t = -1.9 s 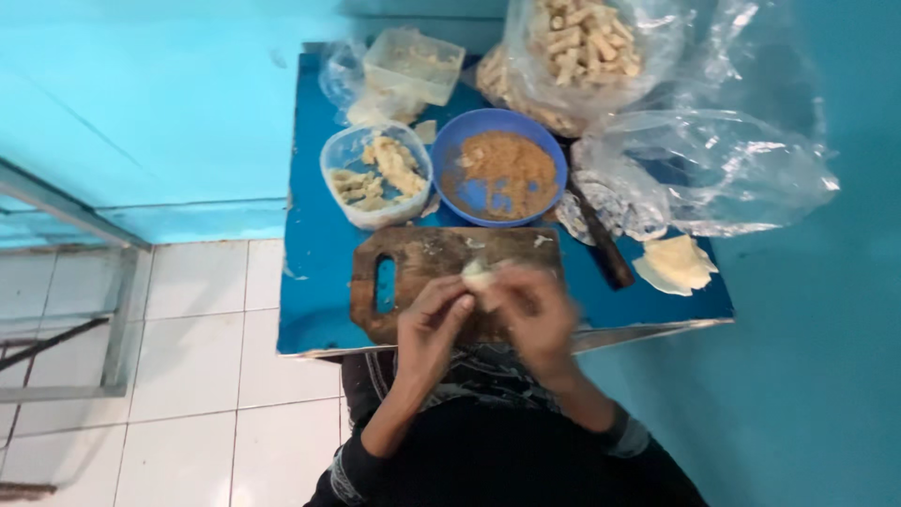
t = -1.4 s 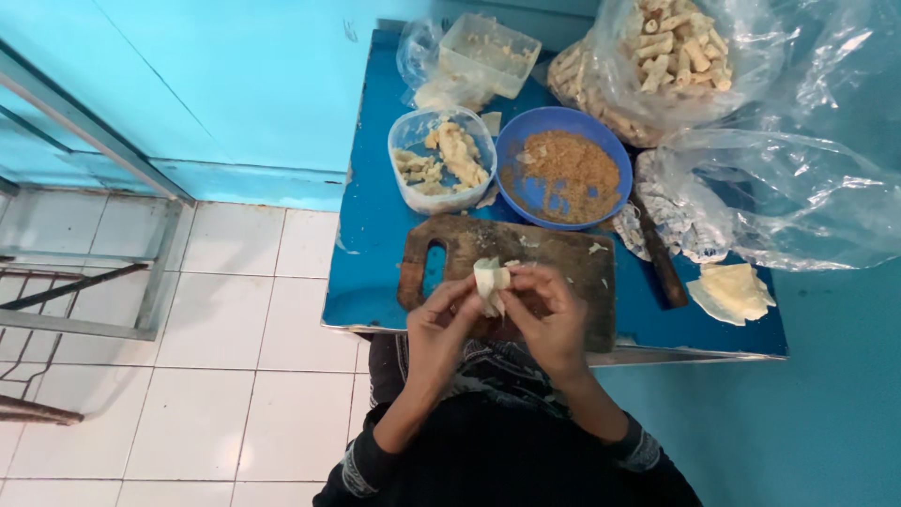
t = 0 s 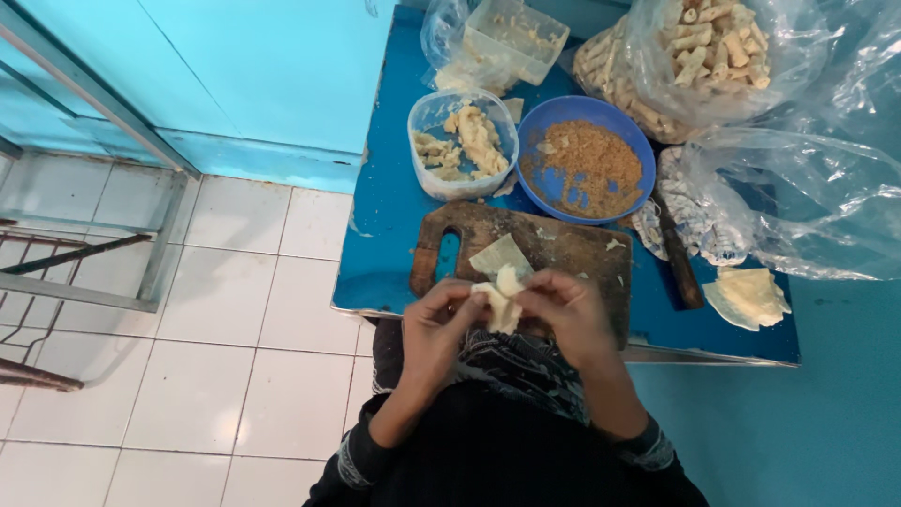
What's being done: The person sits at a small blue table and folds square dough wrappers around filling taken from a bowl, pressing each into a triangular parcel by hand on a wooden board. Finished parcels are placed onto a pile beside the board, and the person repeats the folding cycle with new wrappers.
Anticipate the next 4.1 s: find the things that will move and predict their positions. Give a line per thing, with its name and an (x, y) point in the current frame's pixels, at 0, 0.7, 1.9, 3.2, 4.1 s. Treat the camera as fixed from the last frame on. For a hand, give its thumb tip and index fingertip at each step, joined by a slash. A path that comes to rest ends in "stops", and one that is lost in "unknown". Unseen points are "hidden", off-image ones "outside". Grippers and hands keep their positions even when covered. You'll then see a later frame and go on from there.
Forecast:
square dough wrapper: (500, 300) (491, 304) (441, 291) (518, 285) (522, 283)
square dough wrapper: hidden (518, 304) (560, 275) hidden hidden
left hand: (478, 299)/(484, 293) (480, 302)/(484, 302) (426, 297)/(425, 296) (500, 304)/(507, 273) (493, 313)/(502, 281)
right hand: (522, 296)/(519, 288) (527, 301)/(532, 290) (564, 280)/(567, 272) (540, 170)/(497, 141) (506, 188)/(506, 141)

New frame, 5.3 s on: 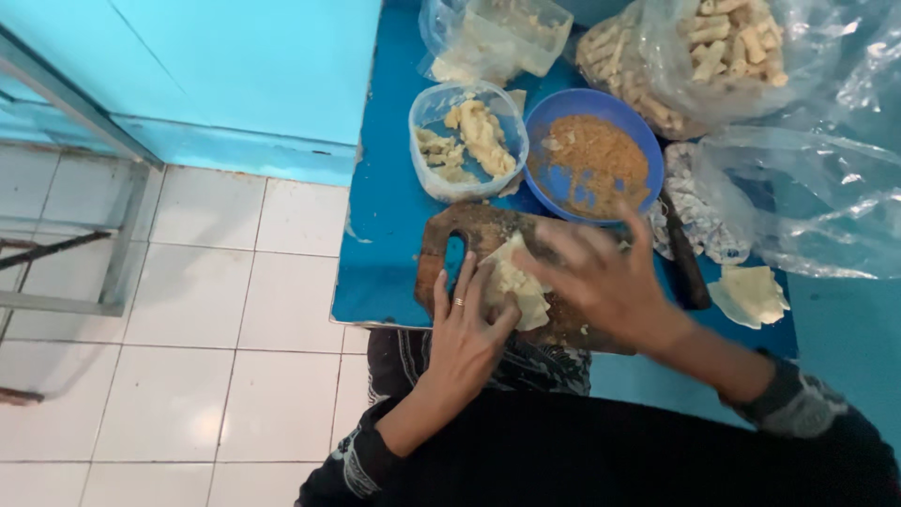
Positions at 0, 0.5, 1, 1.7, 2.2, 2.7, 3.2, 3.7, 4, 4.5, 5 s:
left hand: (499, 315)/(509, 305) (499, 313)/(509, 307) (501, 319)/(512, 309) (505, 325)/(515, 294) (508, 327)/(518, 292) (511, 321)/(523, 291) (497, 313)/(486, 306) (495, 312)/(490, 308) (513, 318)/(512, 310) (511, 312)/(515, 294) (511, 322)/(513, 307)
right hand: (562, 262)/(517, 248) (578, 275)/(526, 254) (518, 189)/(509, 170) (550, 292)/(513, 293) (560, 252)/(529, 240) (635, 201)/(610, 141) (617, 190)/(618, 163) (532, 316)/(528, 298) (566, 328)/(565, 310) (549, 317)/(559, 293) (533, 322)/(557, 297)

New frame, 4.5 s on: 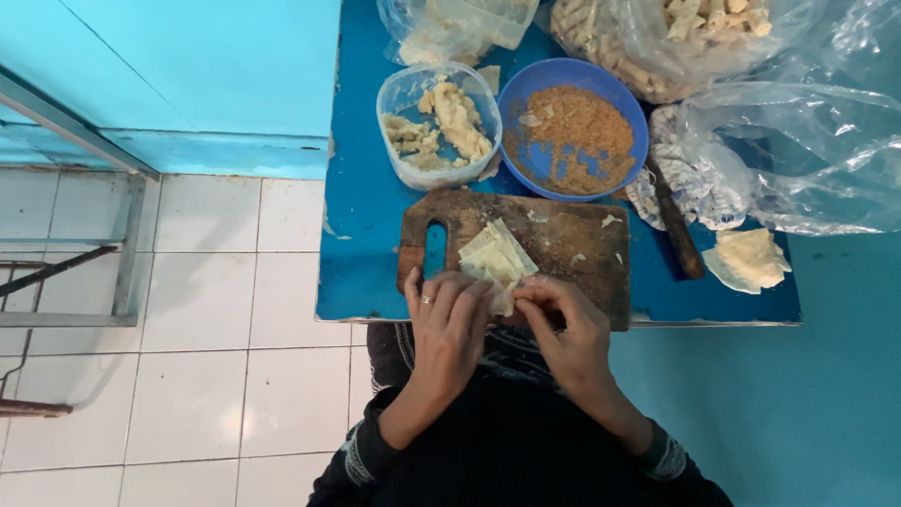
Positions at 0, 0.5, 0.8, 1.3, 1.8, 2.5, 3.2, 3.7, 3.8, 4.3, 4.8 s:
square dough wrapper: (498, 290) (498, 284) (496, 285) (497, 283) (495, 283) (495, 275) (494, 254) (516, 261) (545, 256) outside hidden
left hand: (484, 300)/(485, 283) (484, 310)/(483, 296) (474, 315)/(479, 293) (484, 291)/(475, 286) (484, 288)/(476, 282) (482, 287)/(484, 274) (479, 274)/(483, 254) (483, 275)/(477, 252) (484, 275)/(474, 256) (480, 294)/(472, 283) (478, 309)/(473, 299)
right hand: (523, 302)/(530, 278) (507, 308)/(527, 282) (510, 316)/(504, 297) (505, 292)/(515, 285) (497, 305)/(504, 283) (502, 284)/(506, 269) (497, 254)/(509, 245) (536, 270)/(528, 264) (553, 264)/(558, 251) outside outside

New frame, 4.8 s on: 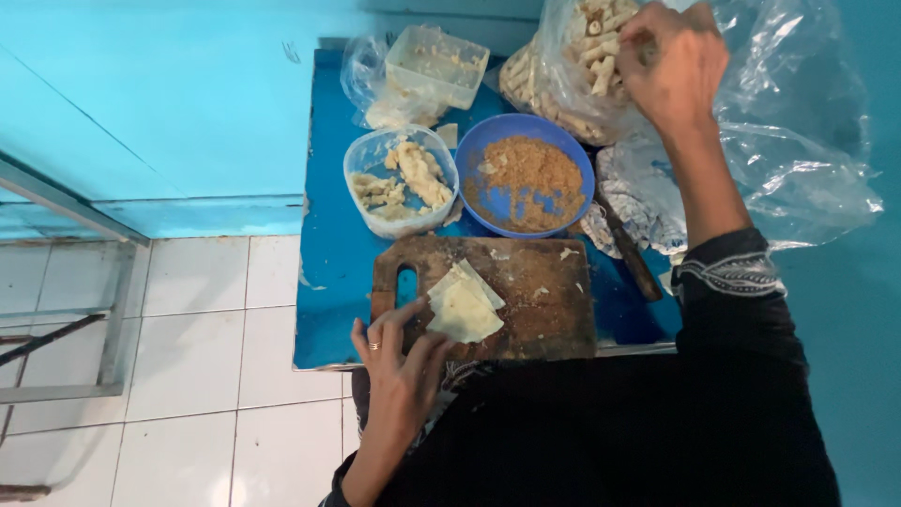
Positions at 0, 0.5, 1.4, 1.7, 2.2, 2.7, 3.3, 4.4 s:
square dough wrapper: (463, 310) (463, 310) (463, 310) (464, 315) (458, 318) (458, 317) (459, 308) (451, 294)
left hand: (446, 349)/(440, 339) (439, 346)/(427, 333) (434, 333)/(431, 322) (446, 329)/(440, 315) (443, 346)/(442, 329) (449, 319)/(438, 311) (447, 315)/(441, 306) (440, 310)/(430, 296)
right hand: (639, 46)/(633, 37) (537, 217)/(536, 190) (463, 333)/(456, 313) (497, 334)/(498, 315) (473, 333)/(474, 317) (465, 325)/(475, 313) (467, 312)/(476, 308) (458, 308)/(453, 291)

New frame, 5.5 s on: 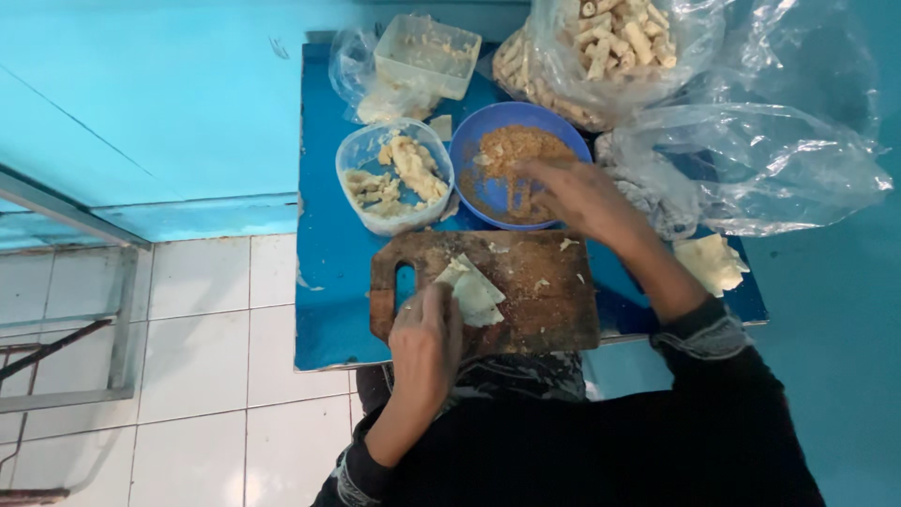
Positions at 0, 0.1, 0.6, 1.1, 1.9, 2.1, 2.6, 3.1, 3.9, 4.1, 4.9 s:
square dough wrapper: (477, 300) (477, 300) (477, 300) (477, 300) (450, 321) (445, 320) (442, 319) (442, 316) (447, 327) stops
left hand: (454, 303)/(448, 296) (456, 305)/(450, 290) (438, 324)/(432, 311) (412, 336)/(417, 319) (433, 325)/(426, 314) (434, 325)/(427, 318) (431, 325)/(424, 314) (432, 326)/(427, 314) (444, 344)/(435, 335) (441, 336)/(435, 329) (432, 339)/(434, 325)
right hand: (534, 202)/(518, 167) (528, 211)/(510, 173) (540, 209)/(536, 182) (488, 272)/(489, 245) (472, 328)/(475, 312) (466, 327)/(462, 314) (451, 330)/(458, 319) (449, 329)/(456, 312) (458, 341)/(463, 330) (457, 340)/(458, 326) (455, 333)/(462, 323)

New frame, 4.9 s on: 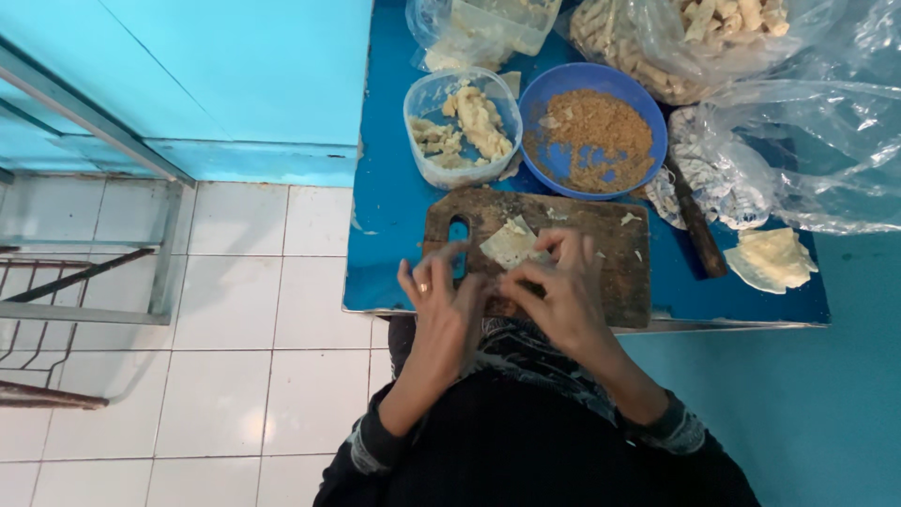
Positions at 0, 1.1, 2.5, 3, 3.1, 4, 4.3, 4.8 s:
square dough wrapper: (511, 244) (511, 244) (494, 258) (502, 263) (504, 263) (497, 253) (497, 256) (494, 264)
left hand: (482, 293)/(486, 279) (501, 238)/(506, 225) (468, 276)/(472, 264) (495, 272)/(489, 263) (495, 273)/(490, 259) (487, 280)/(487, 259) (491, 292)/(489, 268) (488, 278)/(481, 269)
right hand: (504, 291)/(513, 282) outside (500, 282)/(498, 263) (533, 275)/(542, 268) (532, 279)/(542, 260) (515, 295)/(510, 274) (511, 276)/(514, 266) (507, 277)/(513, 264)

